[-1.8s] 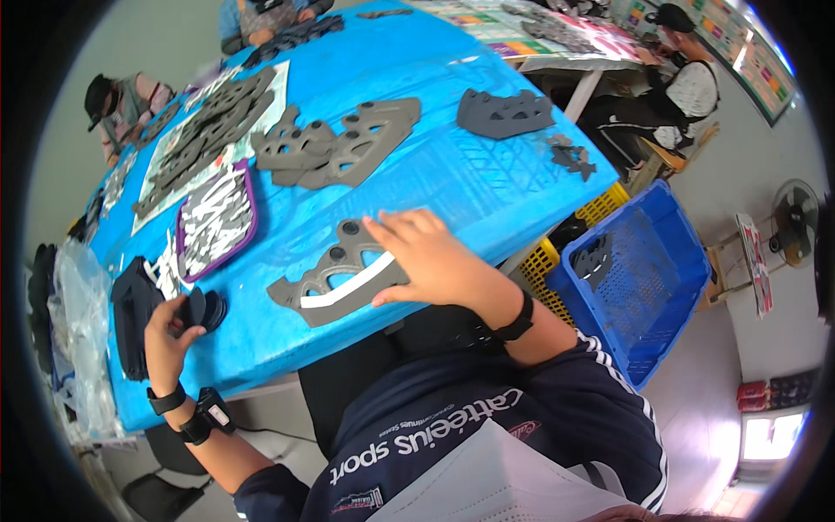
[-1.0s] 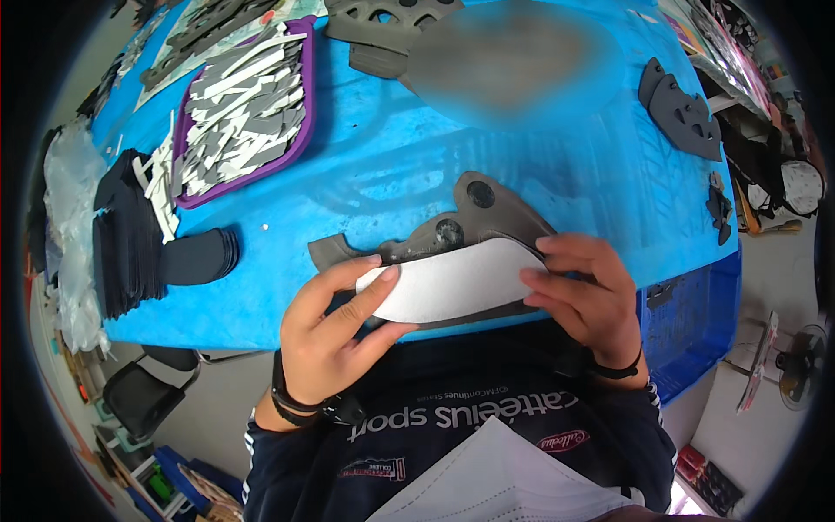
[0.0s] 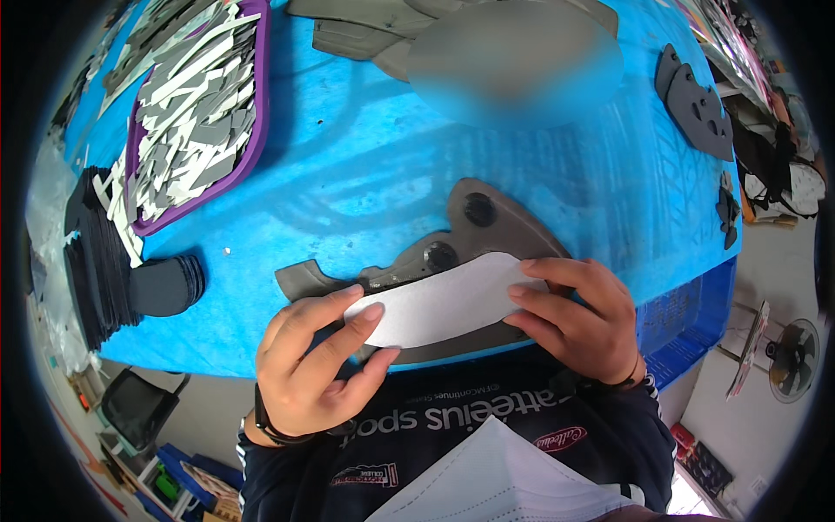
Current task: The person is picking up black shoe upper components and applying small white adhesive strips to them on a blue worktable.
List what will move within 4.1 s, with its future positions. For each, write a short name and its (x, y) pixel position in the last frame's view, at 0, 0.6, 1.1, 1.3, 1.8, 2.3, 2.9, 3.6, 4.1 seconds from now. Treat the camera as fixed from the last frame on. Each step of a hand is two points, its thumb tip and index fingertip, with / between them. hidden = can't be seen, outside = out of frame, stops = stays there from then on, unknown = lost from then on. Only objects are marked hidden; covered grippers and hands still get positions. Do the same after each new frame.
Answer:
black shoe upper with cut-outs: (441, 268) (441, 268) (441, 268) (441, 268) (441, 268) (441, 268) (441, 268) (441, 268) (681, 430)
white-backed black mesh patch: (444, 301) (448, 314) (448, 314) (453, 316) (443, 307) (447, 306) (440, 297) (431, 279) (673, 408)
left hand: (381, 353)/(369, 313) (382, 361)/(363, 331) (393, 376)/(374, 355) (389, 365)/(377, 335) (380, 356)/(375, 324) (382, 350)/(378, 317) (399, 354)/(399, 308) (370, 325)/(381, 296) (485, 500)/(330, 521)
right hand: (520, 314)/(526, 293) (521, 327)/(530, 317) (525, 317)/(525, 306) (521, 322)/(529, 303) (512, 322)/(519, 297) (517, 319)/(525, 295) (478, 352)/(487, 296) (495, 304)/(493, 266) (691, 420)/(714, 369)

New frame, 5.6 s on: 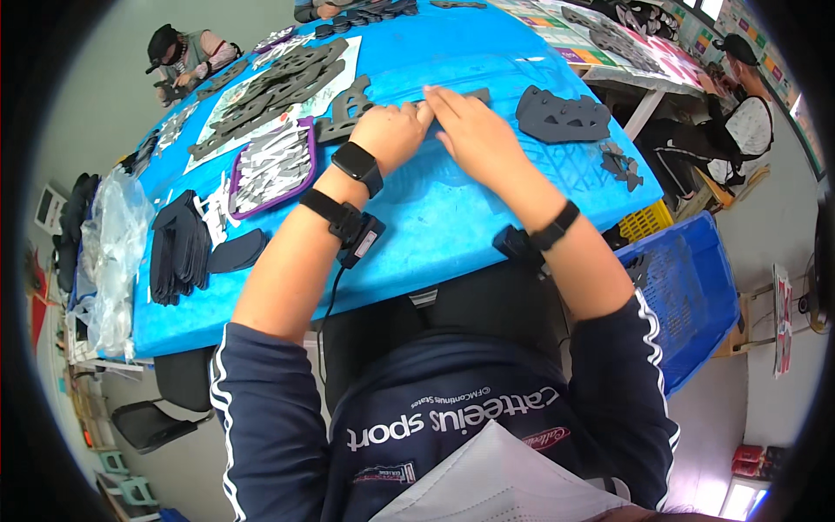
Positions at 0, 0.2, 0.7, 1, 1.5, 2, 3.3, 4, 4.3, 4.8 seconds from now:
black shoe upper with cut-outs: (433, 107) (418, 114) (497, 49) (565, 41) (453, 183) (490, 124) (352, 244) (371, 260) (377, 257) (382, 259)
small white adhesive strip: hidden hidden hidden hidden hidden (276, 179) hidden (409, 255) stops
left hand: (409, 127)/(411, 113) (394, 129)/(389, 92) (373, 150)/(379, 139) (382, 153)/(386, 137) (386, 225)/(385, 207) (288, 183)/(285, 170) (381, 260)/(375, 259) (379, 274)/(373, 253) (378, 272)/(373, 255) (381, 274)/(375, 262)
right hand: (443, 127)/(436, 103) (439, 112)/(441, 108) (505, 67)/(506, 73) (576, 73)/(578, 73) (527, 194)/(525, 177) (522, 172)/(530, 173) (428, 236)/(438, 230) (431, 260)/(443, 252) stops

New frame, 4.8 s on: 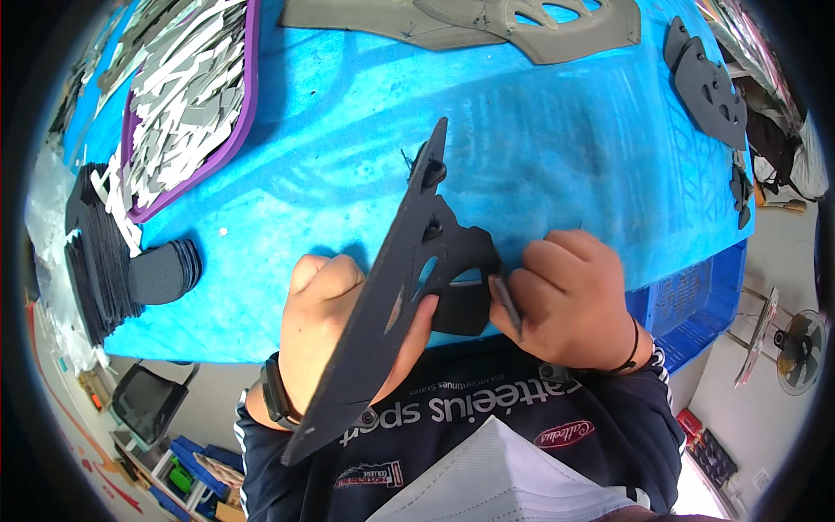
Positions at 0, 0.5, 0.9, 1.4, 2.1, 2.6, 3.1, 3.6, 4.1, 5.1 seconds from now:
black shoe upper with cut-outs: (411, 274) (407, 305) (674, 90) (637, 85) (657, 95) (660, 93) (660, 99) stops
small white adhesive strip: (467, 281) (484, 309) (695, 172) (665, 157) (681, 164) (685, 167) (689, 174) stops
small white adhesive strip: hidden hidden hidden outside (309, 38) (458, 250) (461, 256) (482, 256) (450, 280) (459, 291)
left hand: (409, 303)/(403, 293) (421, 342)/(398, 303) (220, 220)/(212, 186) (216, 21)/(222, 10) (255, 79)/(270, 75) (431, 272)/(443, 255) (461, 298)/(493, 252) (478, 251)/(469, 233) (411, 286)/(423, 276) (436, 281)/(403, 248)
right hand: (504, 288)/(534, 298) (468, 343)/(483, 311) (672, 172)/(682, 164) (643, 164)/(654, 146) (658, 167)/(666, 152) (662, 173)/(674, 151) (664, 175)/(675, 153) (664, 177)/(673, 152) stops

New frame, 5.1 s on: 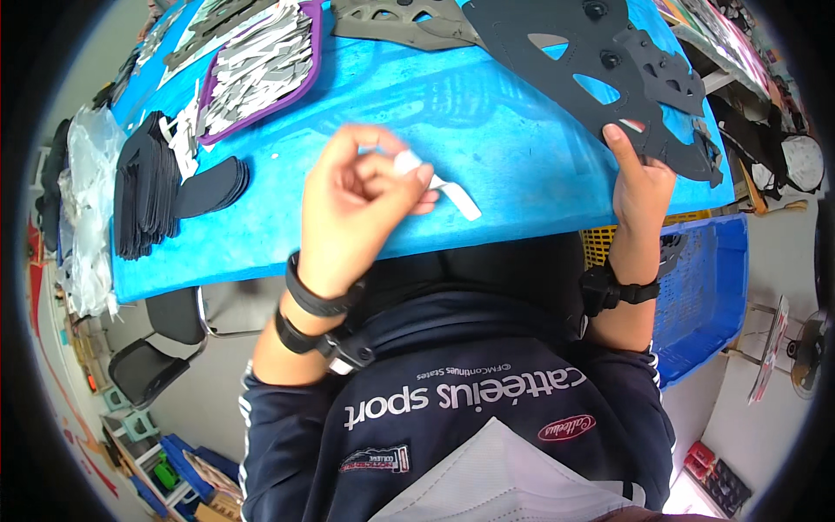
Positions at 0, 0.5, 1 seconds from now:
black shoe upper with cut-outs: (590, 72) (594, 75) (563, 102)
small white adhesive strip: (633, 125) (637, 127) (637, 170)
left hand: (422, 172)/(402, 147) (395, 193)/(396, 182) (462, 258)/(473, 201)
right hand: (607, 130)/(616, 115) (608, 132)/(620, 116) (606, 175)/(608, 158)

